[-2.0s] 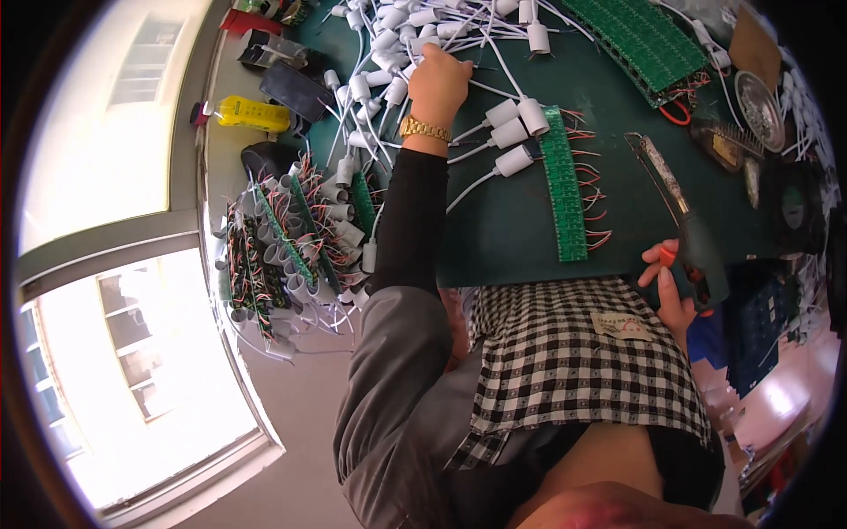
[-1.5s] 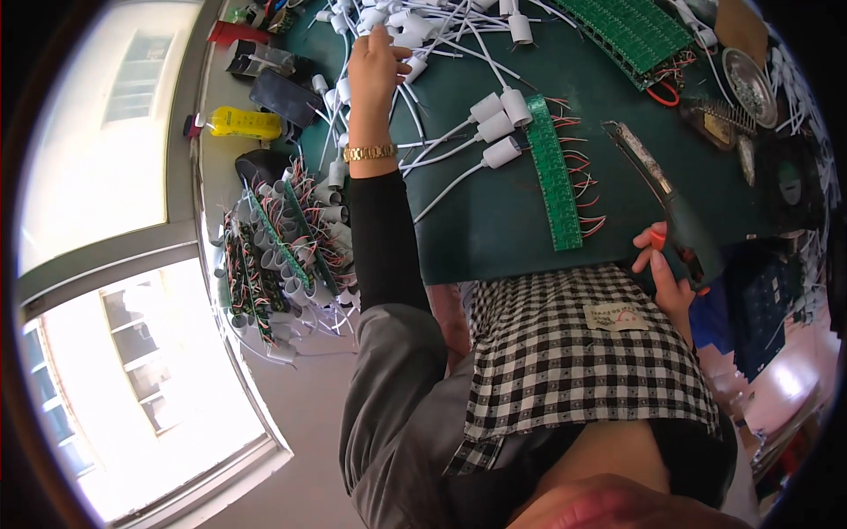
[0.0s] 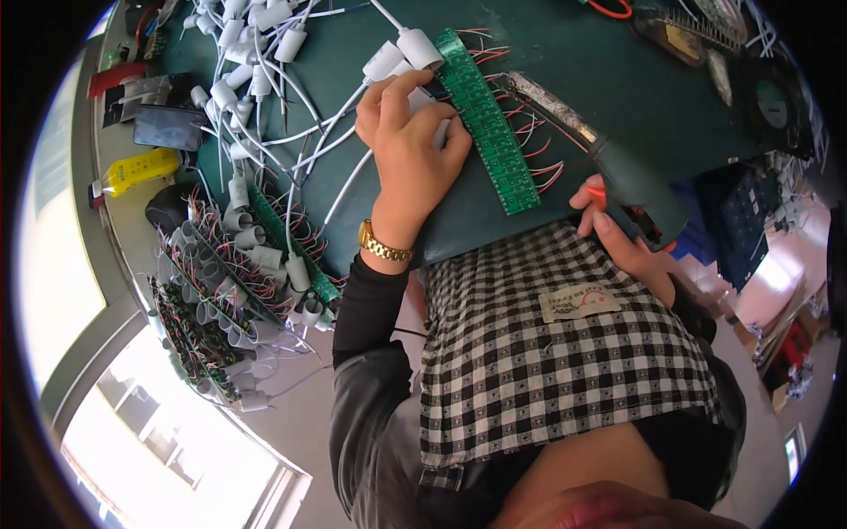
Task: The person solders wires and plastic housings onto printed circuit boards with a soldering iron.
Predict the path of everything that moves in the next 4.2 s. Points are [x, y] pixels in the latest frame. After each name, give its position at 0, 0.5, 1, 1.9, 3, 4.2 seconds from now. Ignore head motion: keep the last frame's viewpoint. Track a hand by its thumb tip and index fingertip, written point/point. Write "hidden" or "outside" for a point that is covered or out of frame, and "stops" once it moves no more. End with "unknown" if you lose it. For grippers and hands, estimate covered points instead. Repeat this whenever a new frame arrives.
soldering gun with dark green handle: [617, 169] [586, 171] [570, 176] [612, 165] [578, 185] [641, 177]
right hand: [595, 216]/[589, 179] [578, 222]/[567, 201] [574, 224]/[564, 210] [590, 218]/[583, 195] [576, 227]/[569, 209] [609, 229]/[605, 191]

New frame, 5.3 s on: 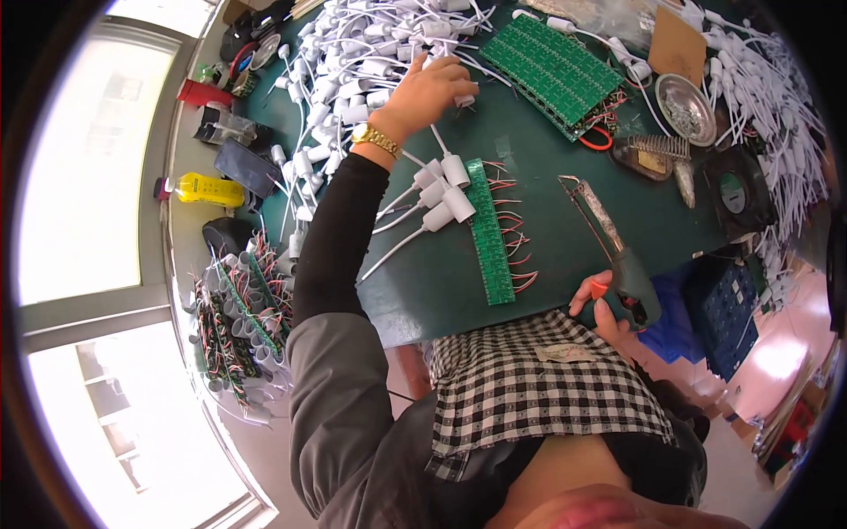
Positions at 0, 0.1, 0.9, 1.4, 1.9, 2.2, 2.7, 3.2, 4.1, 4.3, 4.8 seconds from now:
soldering gun with dark green handle: [625, 264] [624, 270] [615, 256] [583, 281] [575, 306] [571, 305] [584, 305] [577, 298] [608, 277] [647, 243] [633, 241]
white plastic housing with cord: [463, 97] [439, 55] [451, 238] [457, 247] [461, 249] [463, 248] [466, 247] [469, 246] stops
left hand: [453, 96]/[469, 91] [437, 71]/[442, 53] [468, 248]/[470, 238] [470, 242]/[466, 236] [473, 245]/[467, 243] [476, 245]/[468, 243] [476, 244]/[470, 239] stops
right hand: [598, 302]/[596, 279] [596, 304]/[594, 280] [594, 296]/[590, 272] [571, 319]/[566, 295] [571, 335]/[562, 326] [567, 333]/[561, 324] [565, 339]/[557, 321] [567, 341]/[561, 317] [595, 311]/[593, 295] [621, 288]/[618, 263] [614, 282]/[604, 254]

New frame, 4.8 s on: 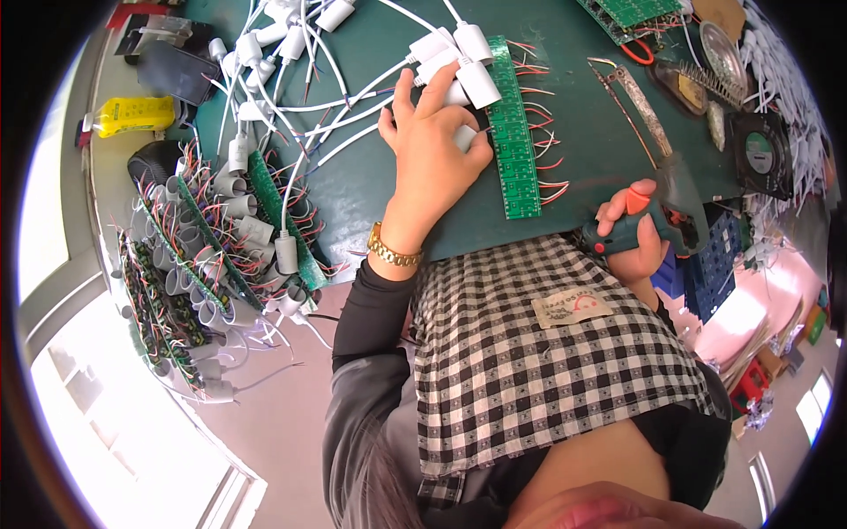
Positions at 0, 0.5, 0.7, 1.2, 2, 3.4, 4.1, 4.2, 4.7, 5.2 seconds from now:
soldering gun with dark green handle: [674, 176] [685, 164] [687, 170] [679, 177] [694, 171] [690, 174] [677, 185] [652, 208] [602, 242] [582, 247]
white plastic housing with cord: hidden hidden hidden [279, 11] [457, 191] [440, 174] [465, 163] [460, 160] [468, 167] [466, 165]
left hand: [474, 138]/[470, 134] [436, 175]/[432, 151] [424, 144]/[422, 122] [274, 16]/[265, 19] [437, 213]/[453, 182] [448, 181]/[461, 170] [476, 152]/[474, 149] [477, 151]/[473, 149] [476, 162]/[475, 162] [473, 159]/[474, 159]
right hand: [646, 218]/[636, 181] [660, 205]/[651, 170] [659, 208]/[650, 173] [649, 214]/[644, 177] [658, 213]/[652, 172] [656, 216]/[650, 174] [636, 236]/[634, 195] [618, 254]/[616, 217] [588, 277]/[579, 263] [578, 265]/[574, 252]

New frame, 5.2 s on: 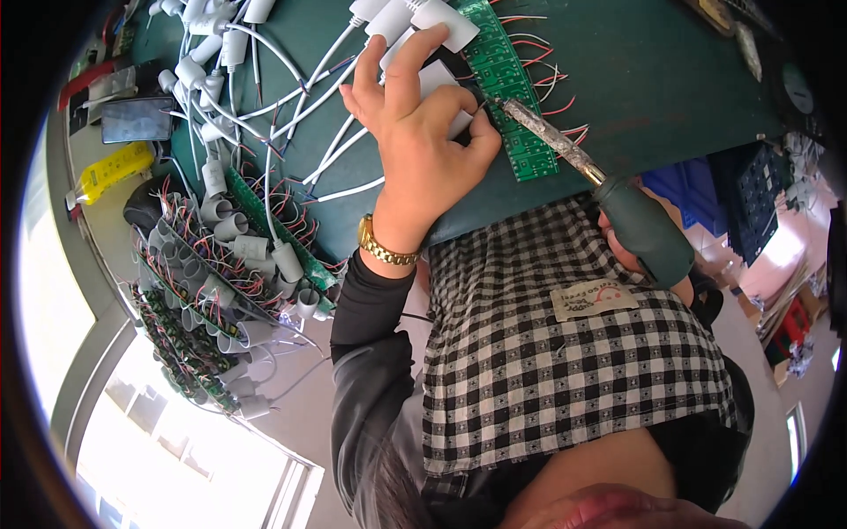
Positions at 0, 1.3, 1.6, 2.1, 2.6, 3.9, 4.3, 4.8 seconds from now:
soldering gun with dark green handle: [615, 197] [655, 188] [638, 178] [612, 189] [671, 182] [700, 140] stops
white plastic housing with cord: [459, 124] [459, 120] [464, 119] hidden hidden hidden [499, 55] [499, 55]
white plastic housing with cord: hidden hidden hidden hidden hidden hidden [265, 5] [68, 205]
left hand: [467, 115]/[466, 116] [475, 107]/[474, 107] [472, 104]/[473, 106] [475, 106]/[475, 104] [473, 105]/[472, 100] [507, 33]/[541, 10] [279, 2]/outside [67, 242]/[73, 182]
right hand: [613, 218]/[607, 203] [628, 237]/[622, 194] [620, 237]/[608, 197] [607, 220]/[608, 198] [635, 228]/[626, 194] [675, 191]/[667, 145] [666, 189]/[660, 146] [665, 188]/[658, 142]

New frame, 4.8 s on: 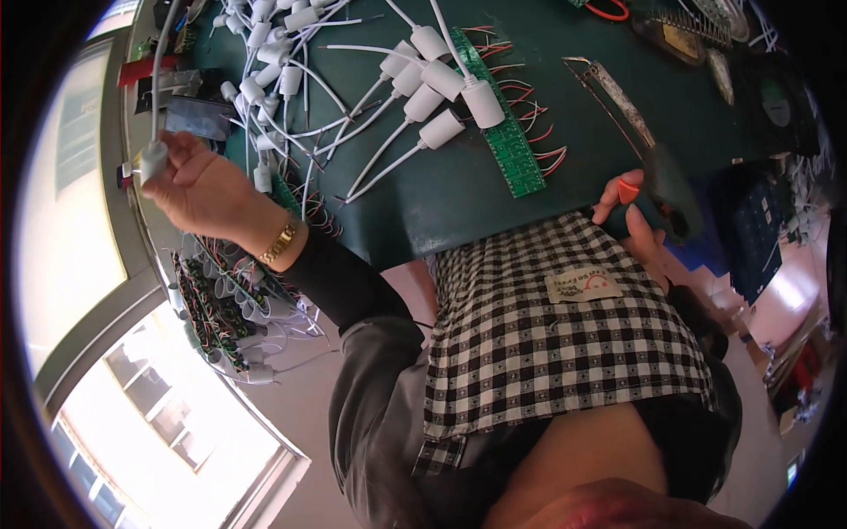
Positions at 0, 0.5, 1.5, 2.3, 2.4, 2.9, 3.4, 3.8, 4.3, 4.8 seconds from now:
soldering gun with dark green handle: [660, 164] [666, 163] [648, 187] [616, 225] [615, 226] [622, 232] [640, 231] [628, 233] [618, 239] [644, 231]
white plastic housing with cord: [153, 161] [424, 162] [476, 167] stops
left hand: [148, 187]/[159, 146] [434, 176]/[432, 154] [483, 158]/[482, 152] [483, 162]/[483, 156] [484, 158]/[487, 151] [488, 159]/[488, 151] unknown
right hand: [633, 211]/[628, 172] [636, 208]/[636, 173] [616, 236]/[613, 198] [596, 270]/[589, 249] [597, 268]/[593, 248] [608, 271]/[602, 248] [616, 271]/[602, 231] [612, 273]/[598, 251] [607, 266]/[604, 249] [612, 271]/[606, 248]

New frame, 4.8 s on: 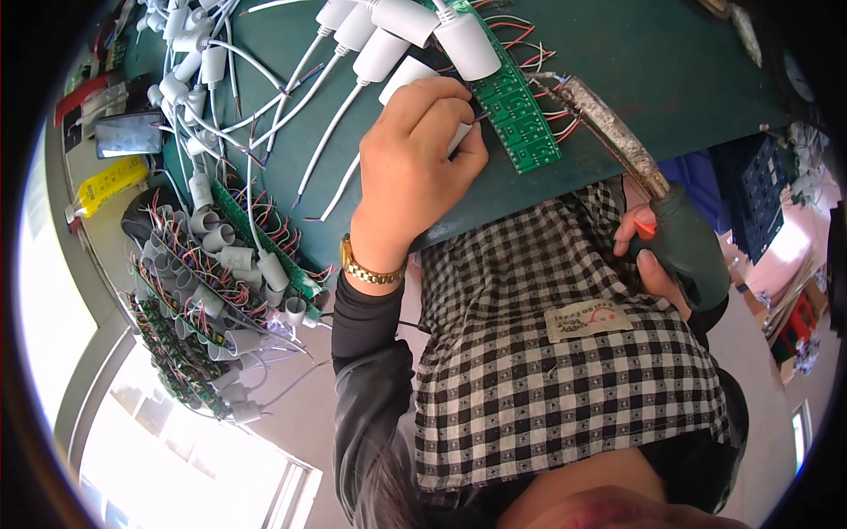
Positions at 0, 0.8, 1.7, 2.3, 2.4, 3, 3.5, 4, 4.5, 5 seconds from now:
soldering gun with dark green handle: [674, 210] [704, 198] [717, 169] [698, 173] [689, 176] [655, 203] [673, 208] [662, 202] [690, 219] [664, 210]
white plastic housing with cord: [458, 138] hidden [438, 93] stops
white plastic housing with cord: hidden hidden [271, 83] [458, 144] [459, 143] [470, 133] [478, 126] [483, 118] [489, 115] hidden
left hand: [467, 128]/[467, 119] [497, 102]/[500, 88] [302, 46]/[261, 17] [476, 128]/[474, 121] [478, 126]/[475, 119] [485, 117]/[486, 111] [490, 117]/[486, 97] [491, 108]/[487, 96] [496, 108]/[492, 99] unknown
right hand: [636, 259]/[628, 230] [656, 246]/[653, 207] [674, 219]/[674, 171] [664, 231]/[655, 183] [656, 235]/[647, 184] [640, 243]/[622, 211] [650, 247]/[630, 219] [649, 238]/[634, 222] [655, 254]/[643, 219] [642, 246]/[631, 223]

